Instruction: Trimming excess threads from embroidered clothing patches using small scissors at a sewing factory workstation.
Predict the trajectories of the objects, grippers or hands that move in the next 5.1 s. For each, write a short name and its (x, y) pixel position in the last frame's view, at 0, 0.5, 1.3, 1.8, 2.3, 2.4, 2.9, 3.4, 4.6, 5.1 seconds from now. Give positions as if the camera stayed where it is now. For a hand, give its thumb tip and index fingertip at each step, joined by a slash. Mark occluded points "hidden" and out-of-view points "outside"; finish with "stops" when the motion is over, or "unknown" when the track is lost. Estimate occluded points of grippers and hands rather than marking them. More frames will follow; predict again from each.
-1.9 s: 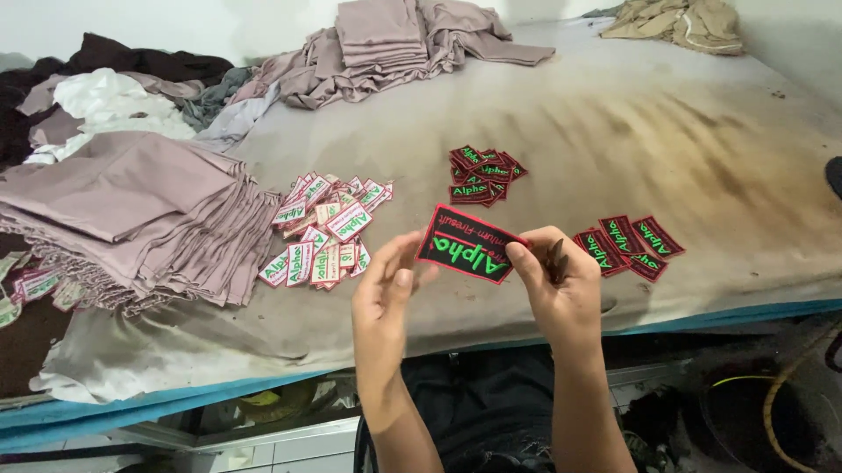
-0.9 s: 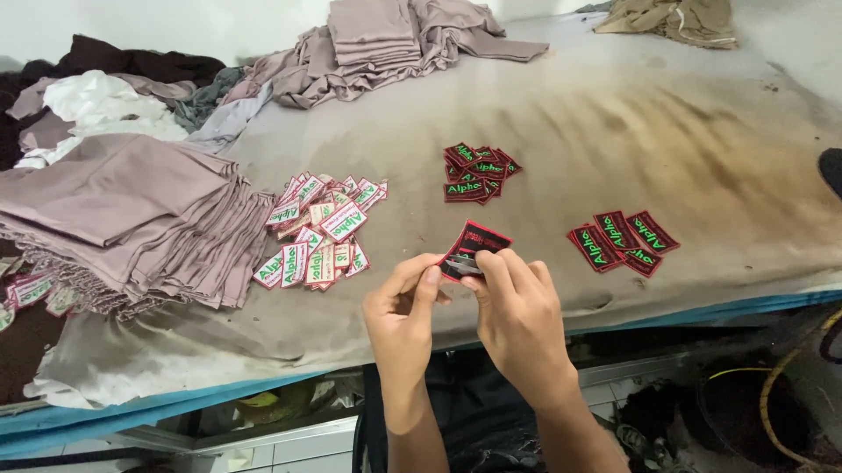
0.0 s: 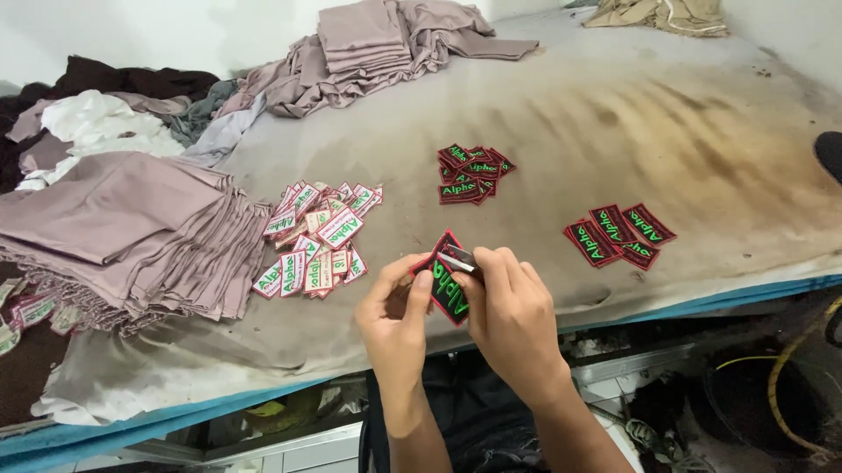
black Alpha patch with red border: (446, 277) (450, 294) (446, 288) (430, 294) (426, 297) (423, 298) (428, 291) (427, 294) (432, 277) (435, 281)
small metal thread snips: (463, 263) (490, 238) (453, 276) (471, 266) (450, 274) (445, 275) (449, 272) (468, 285) (449, 266) (450, 271)
left hand: (425, 274)/(430, 261) (421, 275)/(433, 273) (426, 277)/(433, 282) (396, 273)/(401, 270) (399, 279)/(400, 272) (407, 277)/(401, 270) (414, 274)/(413, 270) (392, 270)/(405, 265) (408, 268)/(422, 260) (423, 274)/(433, 270)
right hand: (465, 273)/(473, 267) (490, 253)/(490, 240) (456, 289)/(462, 287) (469, 277)/(481, 270) (454, 286)/(463, 283) (450, 285)/(459, 283) (453, 283)/(462, 275) (441, 281)/(455, 277) (451, 276)/(459, 256) (455, 279)/(457, 260)

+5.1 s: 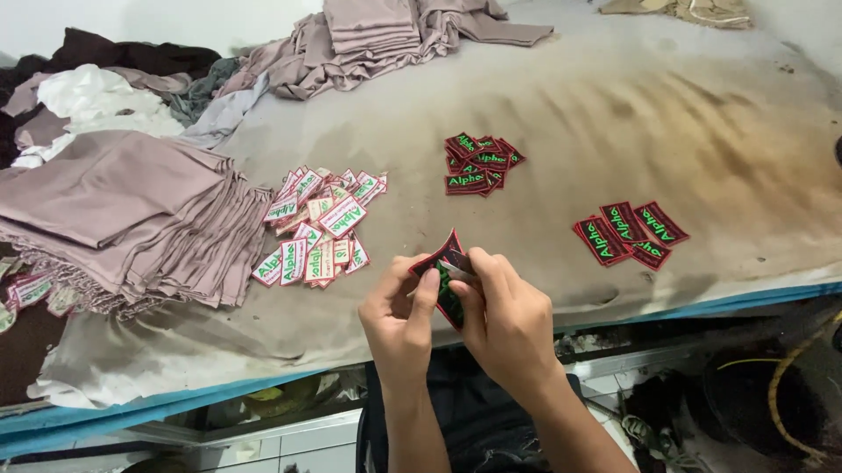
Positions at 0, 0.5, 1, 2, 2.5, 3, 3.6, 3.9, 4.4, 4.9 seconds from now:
black Alpha patch with red border: (445, 279) (445, 285) (444, 291) (444, 291) (446, 294) (451, 292) (484, 254) (507, 233) (516, 238) (521, 234)
small metal thread snips: (460, 269) (463, 271) (460, 275) (459, 275) (457, 277) (496, 268) (547, 275) (567, 275) (571, 283) (580, 280)
left hand: (432, 272)/(442, 267) (427, 270)/(433, 257) (432, 273)/(435, 263) (429, 273)/(436, 270) (433, 274)/(425, 290) (418, 265)/(421, 267) (378, 261)/(424, 265) (464, 275)/(470, 283) (450, 295)/(463, 292) (432, 293)/(448, 279)
right hand: (465, 277)/(468, 257) (463, 284)/(459, 270) (462, 285)/(460, 273) (460, 286)/(469, 266) (462, 291)/(464, 277) (476, 274)/(490, 253) (509, 259)/(496, 266) (530, 251)/(525, 269) (533, 253)/(530, 278) (542, 248)/(532, 266)

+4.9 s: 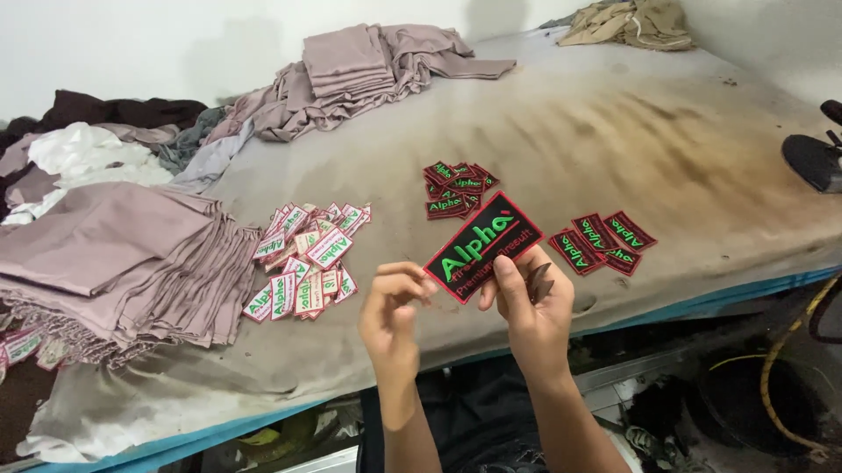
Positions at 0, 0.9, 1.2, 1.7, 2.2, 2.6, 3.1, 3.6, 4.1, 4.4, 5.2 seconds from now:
black Alpha patch with red border: (484, 247) (448, 259) (448, 266) (358, 282) (375, 294) (387, 291) (382, 293) (392, 293) (373, 275) (388, 270) (420, 250)
small metal thread snips: (539, 284) (502, 275) (511, 270) (438, 279) (430, 291) (451, 290) (439, 297) (457, 288) (494, 273) (491, 277) (509, 283)
left hand: (405, 306)/(422, 294) (413, 282)/(420, 268) (445, 286)/(445, 281) (387, 284)/(381, 279) (403, 292)/(382, 288) (414, 290)/(399, 286) (411, 294)/(396, 289) (416, 288)/(403, 287) (383, 288)/(378, 297) (384, 286)/(386, 313) (386, 304)/(391, 264)
right hand: (503, 258)/(497, 276) (467, 260)/(477, 289) (476, 255)/(478, 263) (449, 282)/(431, 296) (432, 295)/(417, 305) (456, 282)/(438, 297) (436, 286)/(433, 308) (430, 290)/(428, 277) (455, 265)/(450, 279) (456, 267)/(448, 250) (459, 271)/(458, 274)

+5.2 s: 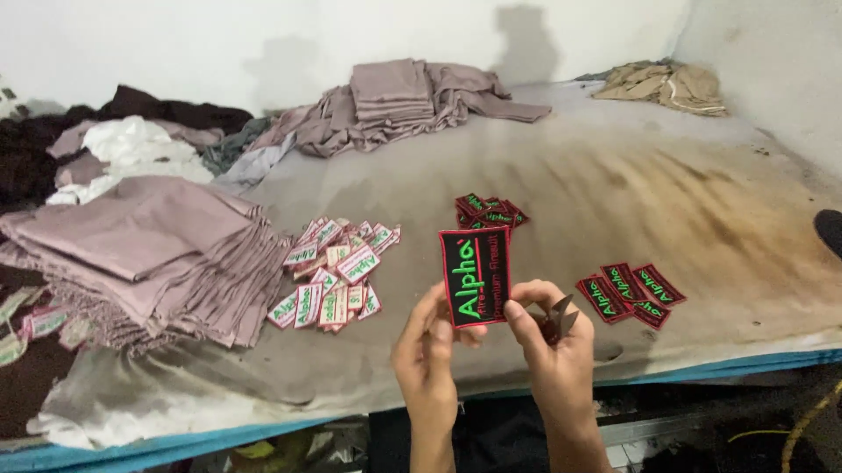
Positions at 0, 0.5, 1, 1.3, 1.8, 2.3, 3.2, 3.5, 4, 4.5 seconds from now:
black Alpha patch with red border: (476, 276) (469, 271) (447, 280) (404, 276) (405, 281) (409, 289) (414, 292) (407, 293) (402, 295) (415, 293)
small metal thread snips: (560, 319) (539, 311) (527, 313) (476, 314) (453, 316) (458, 318) (461, 315) (467, 314) (461, 309) (468, 303)
left hand: (442, 324)/(447, 285) (485, 309)/(487, 296) (451, 312)/(453, 313) (418, 299)/(413, 327) (422, 305)/(418, 313) (428, 310)/(423, 315) (433, 308)/(429, 315) (424, 308)/(420, 316) (422, 308)/(420, 309) (435, 310)/(434, 316)
right hand: (511, 301)/(508, 304) (505, 295)/(501, 294) (495, 299)/(496, 300) (461, 319)/(470, 314) (446, 325)/(455, 328) (454, 325)/(458, 327) (459, 323)/(473, 332) (466, 317)/(476, 329) (458, 322)/(468, 301) (466, 312)/(470, 296)

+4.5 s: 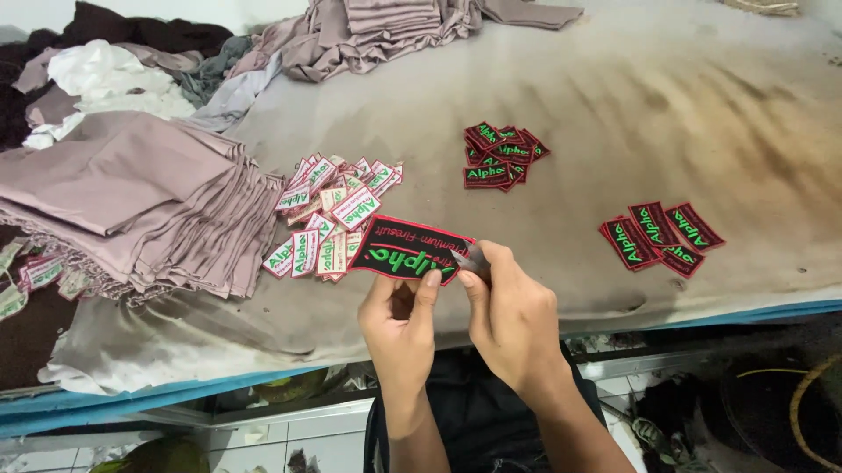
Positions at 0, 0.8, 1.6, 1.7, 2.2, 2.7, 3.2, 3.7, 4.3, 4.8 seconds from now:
black Alpha patch with red border: (409, 251) (427, 233) (436, 224) (438, 224) (435, 229) (449, 232) (450, 233) (451, 234) (449, 237) (438, 237)
small metal thread snips: (472, 261) (473, 256) (465, 245) (466, 244) (461, 245) (459, 250) (458, 249) (459, 252) (454, 257) (461, 250)
left hand: (433, 272)/(432, 277) (447, 252)/(446, 248) (451, 242)/(447, 232) (452, 240)/(448, 227) (432, 240)/(428, 246) (436, 240)/(430, 235) (435, 240)/(428, 237) (437, 241)/(431, 240) (438, 245)/(432, 242) (418, 238)/(418, 237)
right hand: (470, 274)/(475, 253) (474, 267)/(476, 258) (464, 248)/(473, 253) (464, 247)/(474, 252) (458, 251)/(466, 241) (456, 258)/(463, 248) (454, 255)/(460, 247) (454, 258)/(461, 251) (452, 260)/(458, 259) (454, 256)/(465, 250)

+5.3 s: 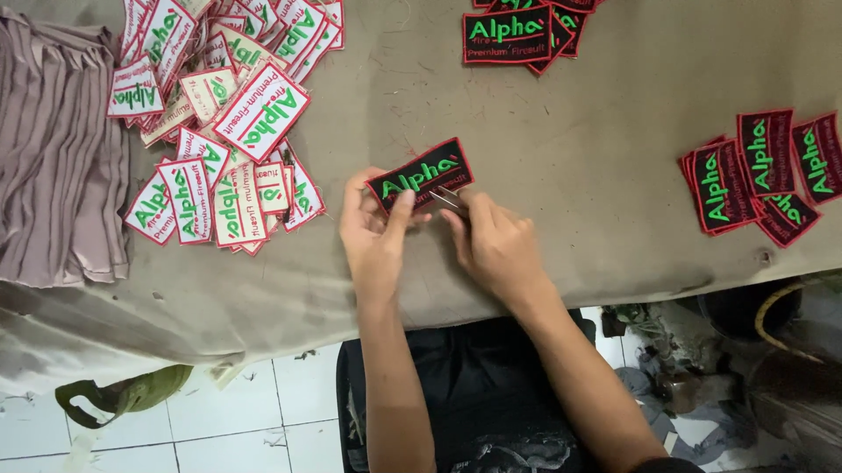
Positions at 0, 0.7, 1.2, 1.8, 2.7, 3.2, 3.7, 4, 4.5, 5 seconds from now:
black Alpha patch with red border: (420, 179) (422, 174) (416, 175) (415, 184) (428, 193) stops
small metal thread snips: (453, 202) (449, 204) (452, 203) (464, 189) (460, 202) (458, 207) (463, 204) (459, 206) stops
left hand: (405, 193)/(386, 173) (419, 194)/(399, 170) (413, 192)/(399, 174) (410, 193)/(397, 173) (421, 202)/(412, 182) (422, 204)/(414, 182) (429, 205)/(419, 183) (422, 203)/(415, 185) (425, 205)/(419, 194) (438, 200)/(437, 199)
right hand: (446, 214)/(460, 200) (443, 219)/(459, 202) (453, 211)/(461, 211) (456, 197)/(467, 191) (448, 215)/(465, 198) (448, 216)/(464, 201) (453, 213)/(467, 201) (448, 219)/(464, 203) (451, 215)/(464, 202) (445, 223)/(462, 203)

